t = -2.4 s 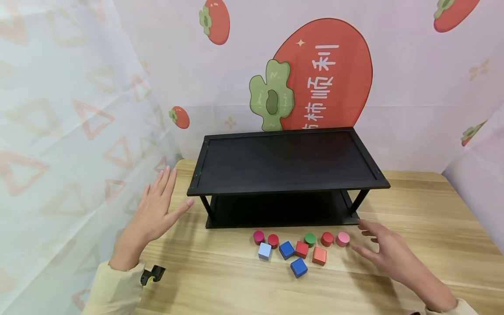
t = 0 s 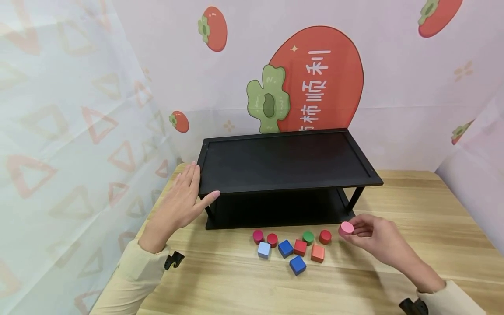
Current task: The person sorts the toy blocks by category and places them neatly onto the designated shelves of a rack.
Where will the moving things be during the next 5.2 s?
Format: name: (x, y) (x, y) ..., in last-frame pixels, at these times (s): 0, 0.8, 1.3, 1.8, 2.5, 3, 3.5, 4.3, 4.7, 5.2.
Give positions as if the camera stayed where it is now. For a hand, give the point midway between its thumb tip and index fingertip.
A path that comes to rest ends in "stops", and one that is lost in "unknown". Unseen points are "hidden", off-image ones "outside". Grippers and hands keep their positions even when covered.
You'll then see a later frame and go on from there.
light pink cylinder block: (346, 229) (364, 189) (359, 169) (355, 167) stops
right hand: (345, 236) (365, 195) (359, 174) (355, 172) (367, 169) (363, 198) (342, 229) (328, 241) (324, 242) (323, 240)

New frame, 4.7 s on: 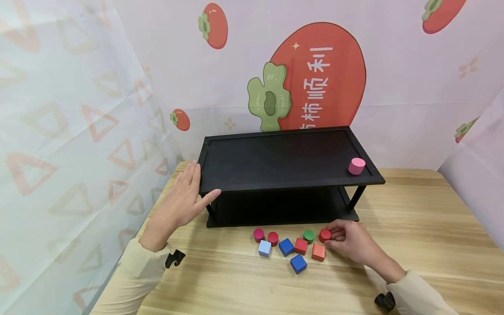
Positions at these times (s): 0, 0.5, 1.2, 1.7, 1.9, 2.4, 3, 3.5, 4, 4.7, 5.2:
red cylinder block: (324, 235) (323, 234) (333, 200) (332, 172) (331, 170) stops
right hand: (326, 241) (324, 239) (336, 206) (335, 177) (333, 174) (331, 173) (344, 172) (332, 209) (315, 228) (308, 242) (307, 243)

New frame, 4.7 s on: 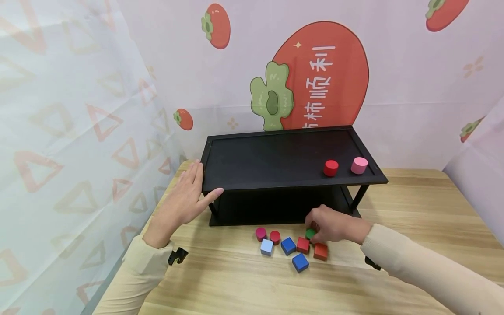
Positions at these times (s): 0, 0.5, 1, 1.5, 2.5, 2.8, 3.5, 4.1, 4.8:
green cylinder block: (310, 234) (310, 234) (312, 226) (309, 191) (299, 172) stops
right hand: (310, 241) (309, 242) (311, 233) (310, 196) (299, 173) (299, 172) (296, 169) (284, 211) (273, 236)

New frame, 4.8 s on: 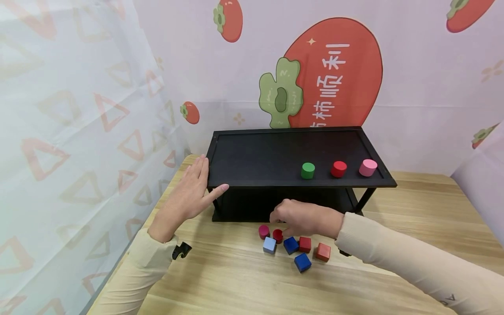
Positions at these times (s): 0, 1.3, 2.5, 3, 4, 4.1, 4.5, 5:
red cylinder block: (277, 235) (277, 234) (278, 186) (273, 168) stops
right hand: (278, 235) (277, 240) (280, 190) (274, 170) (273, 172) (273, 172) (271, 168) (265, 184)

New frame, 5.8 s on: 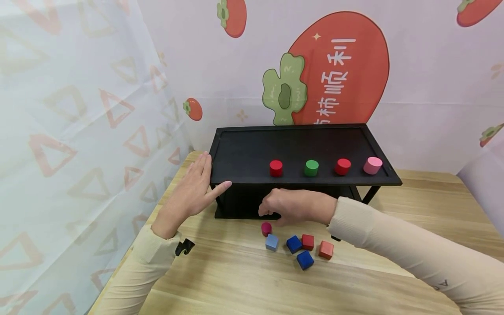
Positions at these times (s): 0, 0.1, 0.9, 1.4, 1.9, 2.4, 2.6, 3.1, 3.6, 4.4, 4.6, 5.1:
magenta cylinder block: (266, 228) (266, 228) (267, 229) (266, 229) (266, 224) (256, 216) (249, 201) (242, 168) stops
right hand: (268, 226) (268, 226) (267, 232) (267, 233) (265, 231) (256, 220) (249, 205) (243, 169) (240, 168) (240, 169) (240, 167) (257, 176)

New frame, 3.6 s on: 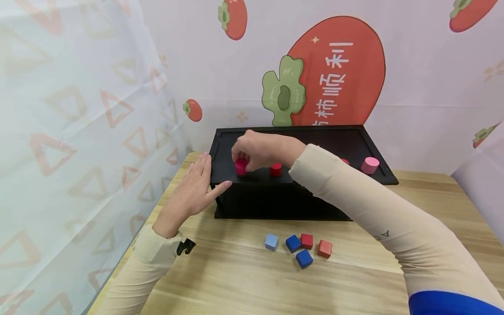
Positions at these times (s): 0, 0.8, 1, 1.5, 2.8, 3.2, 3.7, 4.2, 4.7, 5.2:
orange cube block: (324, 249) (324, 249) (324, 249) (324, 249) (324, 249) (326, 248) (329, 243) (338, 227) (348, 209) (348, 204)
right hand: (241, 167) (241, 169) (240, 167) (258, 175) (328, 249) (323, 253) (327, 247) (337, 229) (347, 213) (348, 206)

